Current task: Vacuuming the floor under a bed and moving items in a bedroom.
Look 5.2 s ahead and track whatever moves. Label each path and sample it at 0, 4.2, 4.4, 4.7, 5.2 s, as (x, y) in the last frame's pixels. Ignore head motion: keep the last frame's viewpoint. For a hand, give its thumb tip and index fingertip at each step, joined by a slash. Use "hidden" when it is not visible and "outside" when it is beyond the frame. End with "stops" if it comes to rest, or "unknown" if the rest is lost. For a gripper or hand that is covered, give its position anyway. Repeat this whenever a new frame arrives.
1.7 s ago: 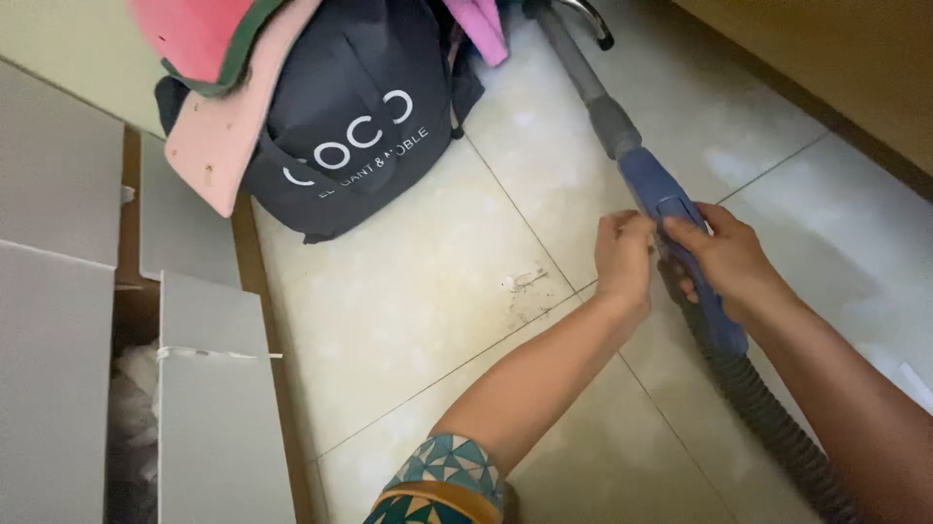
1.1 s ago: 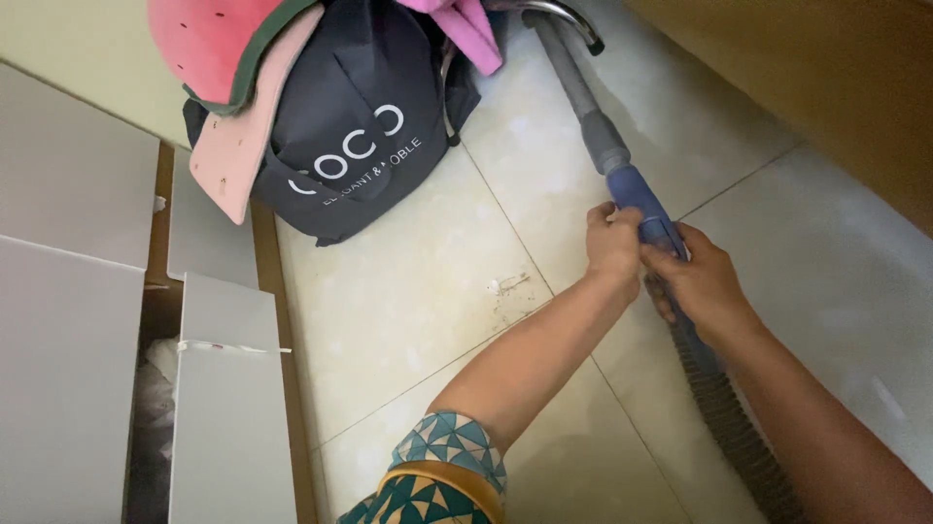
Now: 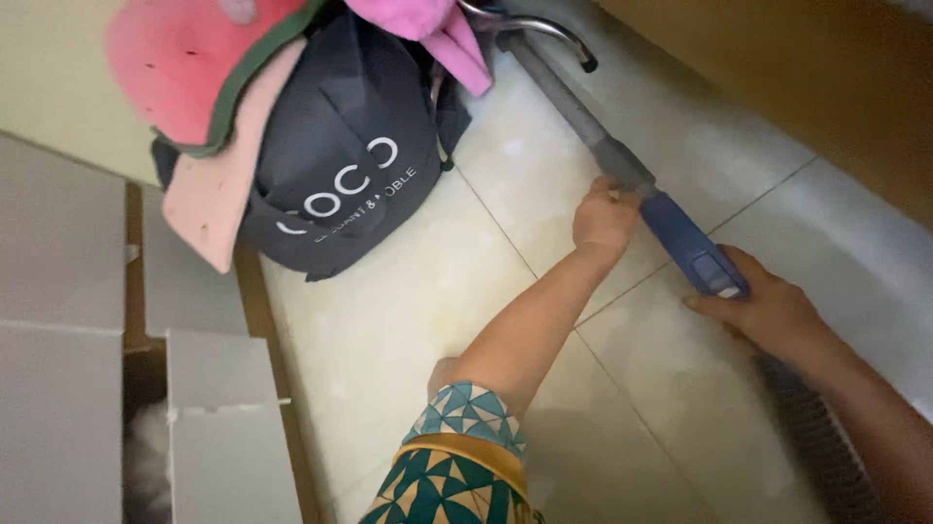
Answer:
gray and blue vacuum wand with hose: (646, 196) hidden (743, 197) (738, 185) (701, 182)
blue pedal resistance band: hidden (480, 52) (493, 53) (499, 56) (491, 82)
left hand: (632, 196)/(616, 182) (493, 110)/(475, 90) (502, 110)/(486, 93) (508, 120)/(499, 107) (493, 162)/(493, 141)

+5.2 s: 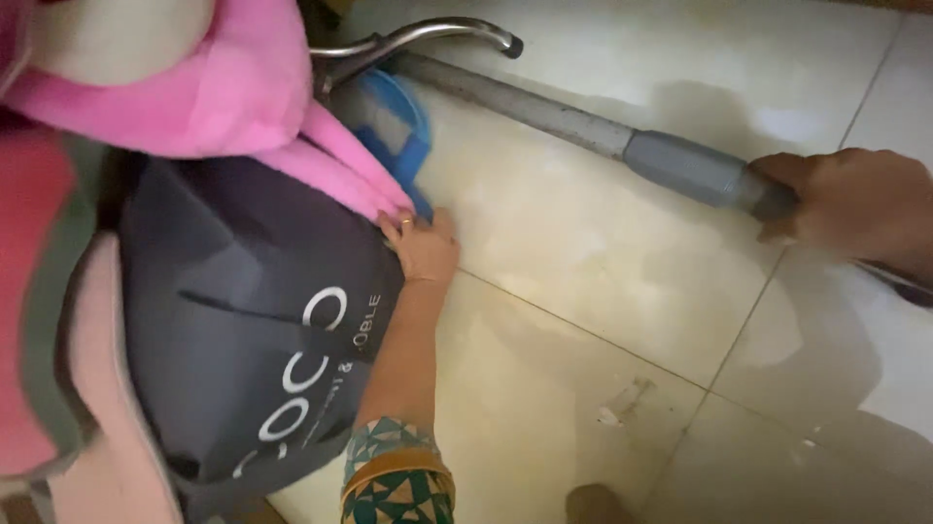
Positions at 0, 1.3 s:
gray and blue vacuum wand with hose: (746, 188) (701, 169)
blue pedal resistance band: (404, 146) (411, 124)
right hand: (766, 246)/(768, 178) (750, 233)/(741, 171)

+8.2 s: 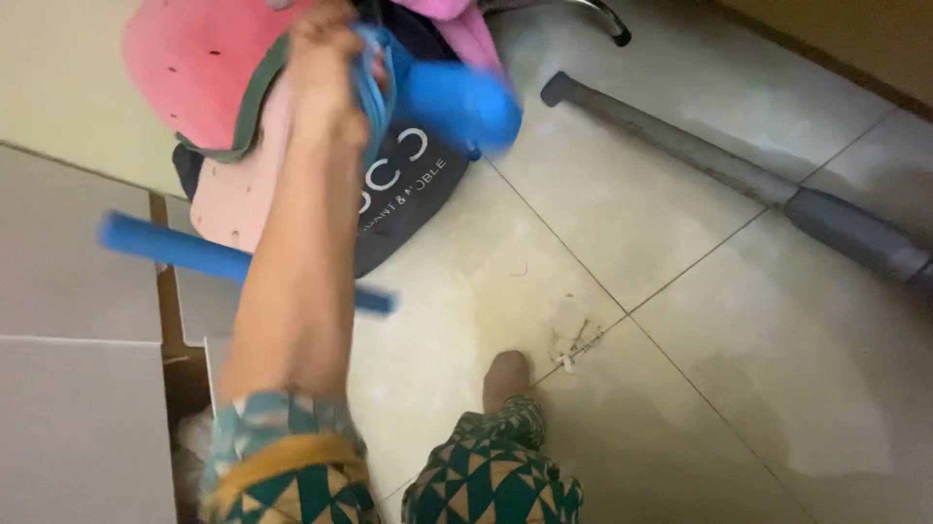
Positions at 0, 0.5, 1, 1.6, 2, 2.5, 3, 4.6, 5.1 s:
blue pedal resistance band: (375, 109) (411, 138) (319, 197) outside outside hidden hidden hidden hidden
left hand: (360, 42)/(341, 8) (334, 138)/(313, 101) (253, 194)/(218, 93) outside outside outside unknown

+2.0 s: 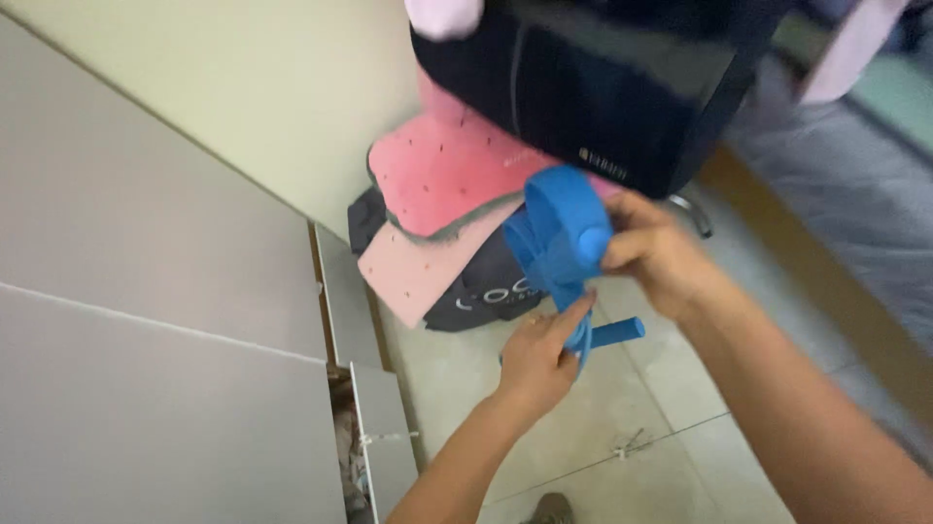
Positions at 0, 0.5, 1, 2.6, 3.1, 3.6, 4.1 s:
blue pedal resistance band: (569, 284) (507, 238) (483, 29) outside outside outside outside
left hand: (569, 359)/(589, 296) (501, 274)/(478, 267) (481, 32)/(419, 38) outside outside outside outside
right hand: (611, 260)/(584, 213) (530, 128)/(511, 89) outside unknown

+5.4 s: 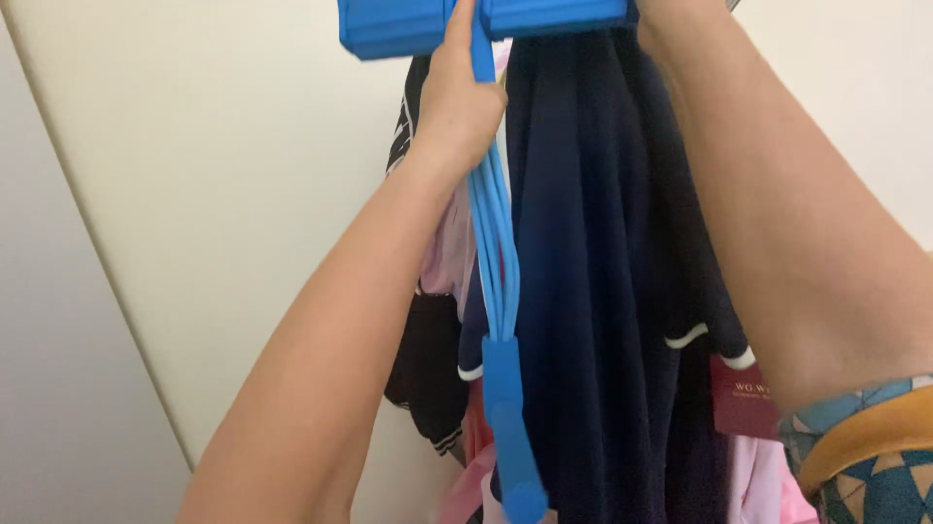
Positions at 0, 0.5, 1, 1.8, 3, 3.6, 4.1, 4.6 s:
blue pedal resistance band: (485, 131) (488, 151) (577, 329) hidden hidden hidden hidden hidden
left hand: (486, 78)/outside (493, 118)/(485, 55) (556, 286)/(506, 222) outside outside outside outside outside

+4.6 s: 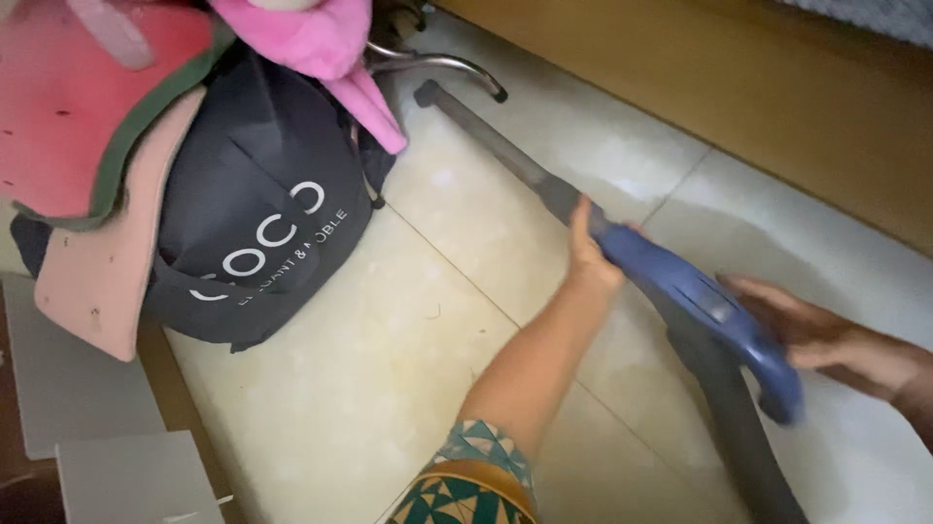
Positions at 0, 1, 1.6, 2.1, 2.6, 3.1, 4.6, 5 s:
gray and blue vacuum wand with hose: (602, 231) (582, 191) (572, 139) (571, 113) (549, 111) (542, 97) (527, 116) (532, 144)
left hand: (580, 195)/(615, 211) (556, 175)/(567, 187) (559, 178)/(572, 188) (554, 172)/(571, 178) (548, 171)/(555, 174) (555, 170)/(546, 166) (568, 173)/(555, 172) (585, 184)/(579, 186)
right hand: (779, 343)/(724, 279) (638, 303)/(634, 240) (604, 249)/(599, 187) (589, 229)/(583, 164) (567, 227)/(569, 159) (553, 207)/(565, 148) (560, 218)/(569, 158) (598, 246)/(598, 190)

